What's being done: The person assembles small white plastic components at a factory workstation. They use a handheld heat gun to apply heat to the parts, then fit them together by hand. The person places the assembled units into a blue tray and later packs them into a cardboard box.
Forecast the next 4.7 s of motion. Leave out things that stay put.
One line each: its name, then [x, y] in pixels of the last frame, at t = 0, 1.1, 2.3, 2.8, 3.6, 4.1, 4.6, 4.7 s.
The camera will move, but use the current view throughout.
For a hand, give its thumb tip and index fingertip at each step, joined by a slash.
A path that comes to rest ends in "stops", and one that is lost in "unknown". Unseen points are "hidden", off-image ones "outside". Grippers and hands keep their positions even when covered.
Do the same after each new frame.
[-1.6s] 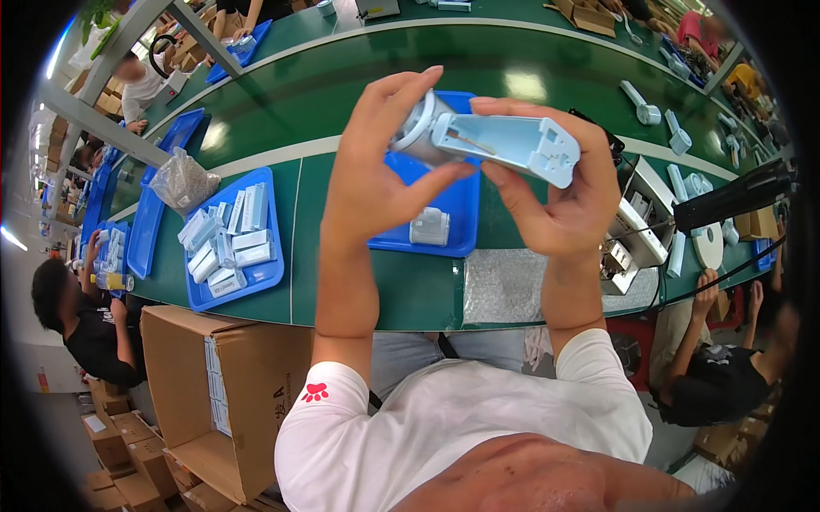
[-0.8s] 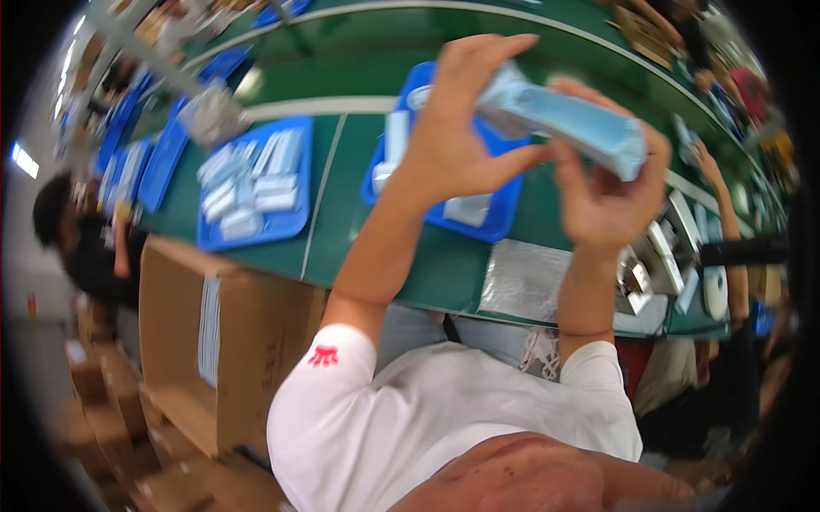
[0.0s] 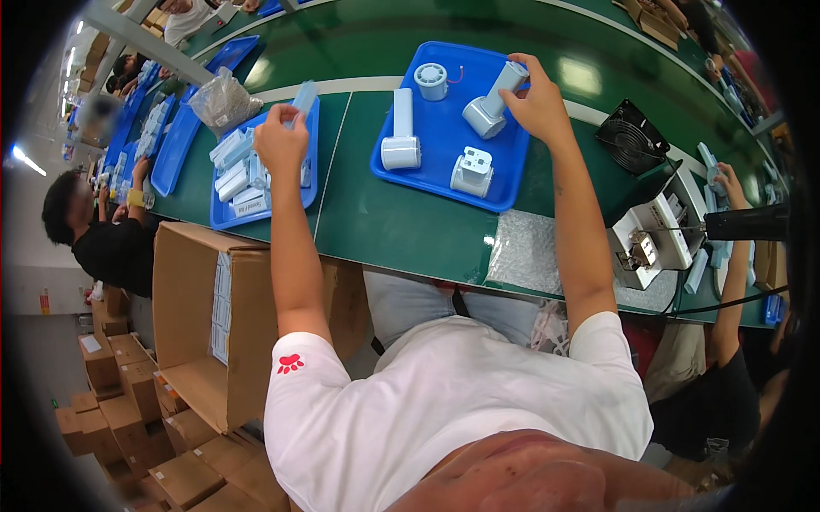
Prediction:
light blue handheld fan assembly: [495, 101] [540, 77] stops
light blue fan handle shell: [301, 102] [622, 66] [653, 81] [598, 51] [579, 54] [604, 73] stops
round fan head with wires: [432, 81] [434, 77] [512, 120] [510, 134] [504, 119] [503, 81] [505, 86] [507, 87]
left hand: [300, 117]/[294, 113] [443, 92]/[445, 62] [512, 117]/[541, 90] [508, 132]/[541, 113] [503, 117]/[531, 95] [532, 122]/[523, 44] [528, 132]/[533, 46] [530, 133]/[534, 48]
right hand: [502, 93]/[508, 55] [626, 67]/[622, 33] [695, 102]/[661, 34] [620, 54]/[558, 48] [604, 56]/[545, 56] [563, 90]/[579, 64] stops

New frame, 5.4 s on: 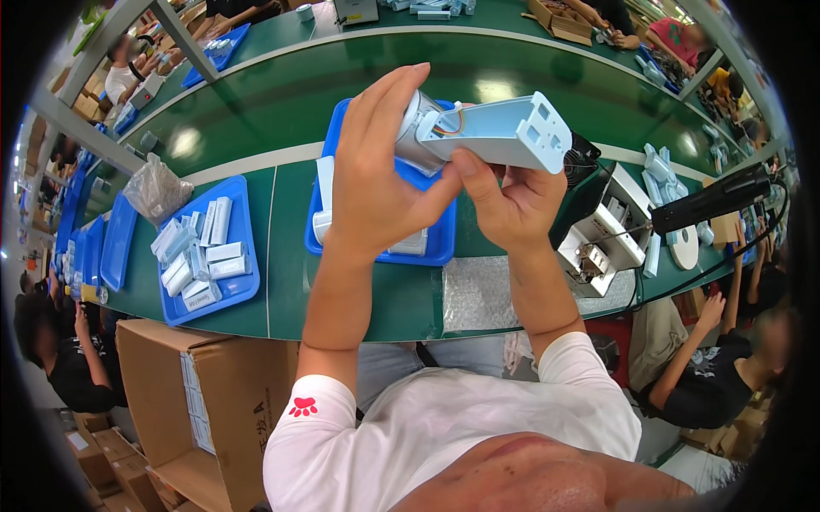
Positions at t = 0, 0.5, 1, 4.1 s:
light blue fan handle shell: [500, 132] [484, 152] [540, 207] [549, 272]
round fan head with wires: [418, 131] [409, 138] [464, 210] [507, 290]
black electric screwdriver: [711, 200] [711, 200] [711, 200] [649, 240]
left hand: [453, 159]/[432, 72] [448, 154]/[425, 80] [485, 242]/[491, 158] [528, 290]/[521, 272]
right hand: [442, 161]/[464, 121] [426, 179]/[454, 135] [491, 232]/[504, 193] [733, 240]/[700, 189]

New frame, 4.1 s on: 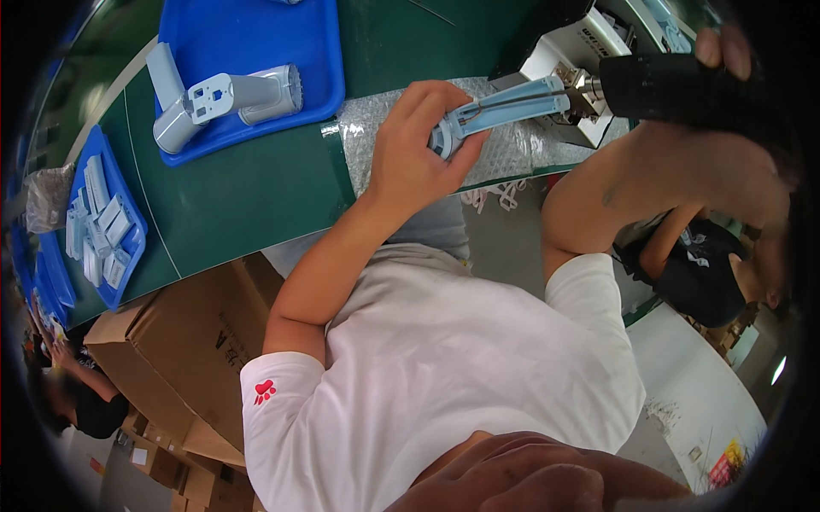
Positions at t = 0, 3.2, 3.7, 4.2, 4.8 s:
light blue fan handle shell: [510, 105] [490, 90] [495, 91] [509, 105] [506, 105]
black electric screwdriver: [692, 92] hidden [721, 149] [696, 86] [683, 104]

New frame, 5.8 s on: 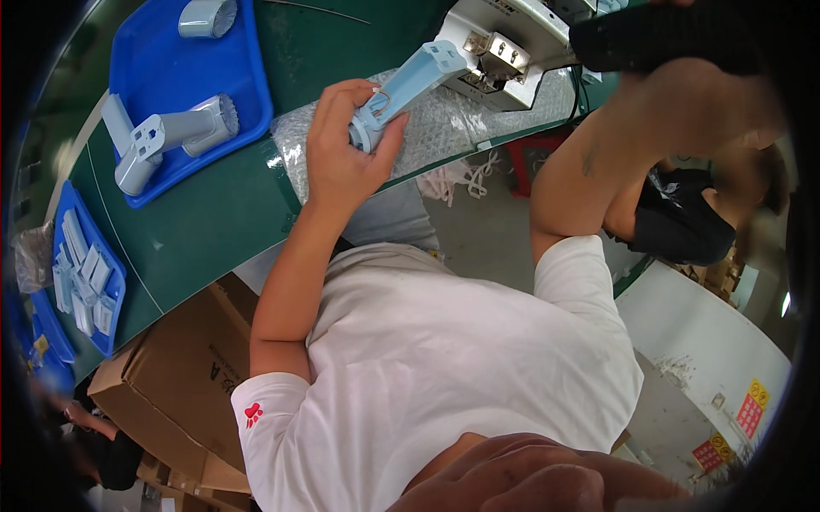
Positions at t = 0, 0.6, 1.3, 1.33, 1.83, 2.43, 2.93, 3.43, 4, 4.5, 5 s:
light blue fan handle shell: [413, 81] [423, 84] [432, 83] [432, 83] [434, 84] [437, 95] [355, 62] hidden hidden hidden hidden
round fan head with wires: [364, 131] [361, 134] [363, 134] [362, 134] [362, 133] [365, 135] [195, 151] hidden hidden [88, 39] [88, 39]
light blue handheld fan assembly: [187, 128] [187, 128] [187, 128] [187, 128] [187, 128] [187, 128] [187, 128] [187, 128] [187, 128] [190, 103] [390, 96]
black electric screwdriver: hidden [607, 10] [602, 6] [600, 5] [608, 6] [616, 32] [724, 143] [682, 73] [662, 72] stops
left hand: [399, 119]/[375, 97] [407, 121]/[382, 98] [408, 119]/[383, 99] [408, 119]/[384, 98] [409, 120]/[385, 99] [413, 124]/[389, 102] [309, 113]/[287, 63] unknown

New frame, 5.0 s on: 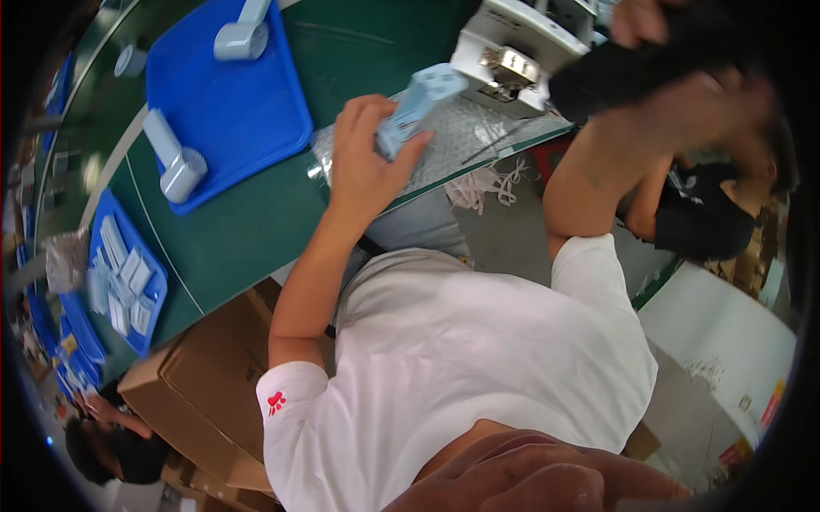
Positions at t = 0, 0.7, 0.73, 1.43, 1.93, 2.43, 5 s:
light blue handheld fan assembly: [415, 110] [435, 110] [435, 110] [426, 104] [418, 104] stops
black electric screwdriver: [641, 67] [566, 15] [566, 14] [579, 48] [593, 39] [608, 29] hidden

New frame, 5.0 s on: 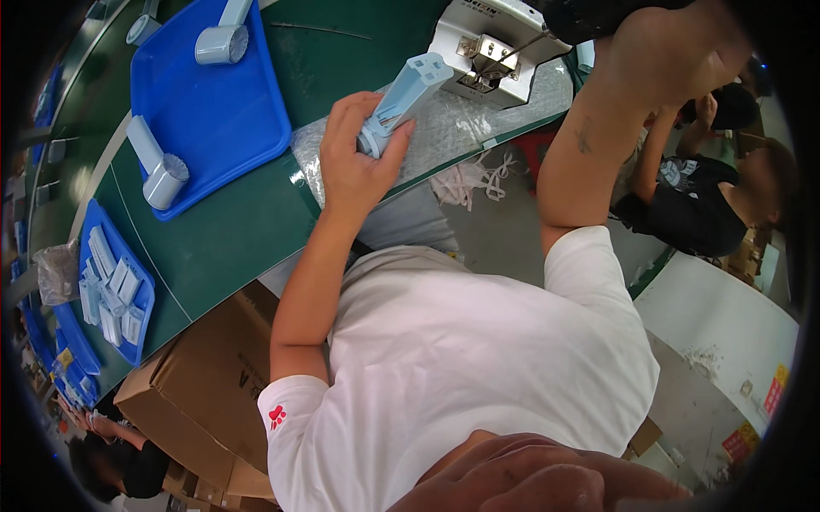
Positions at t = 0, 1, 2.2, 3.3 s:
light blue handheld fan assembly: [401, 104] [426, 107] [399, 88] hidden
black electric screwdriver: hidden [563, 7] [690, 52] [595, 8]
left hand: [407, 128]/[387, 106] [418, 130]/[398, 109] [399, 127]/[372, 89] [234, 35]/[204, 38]

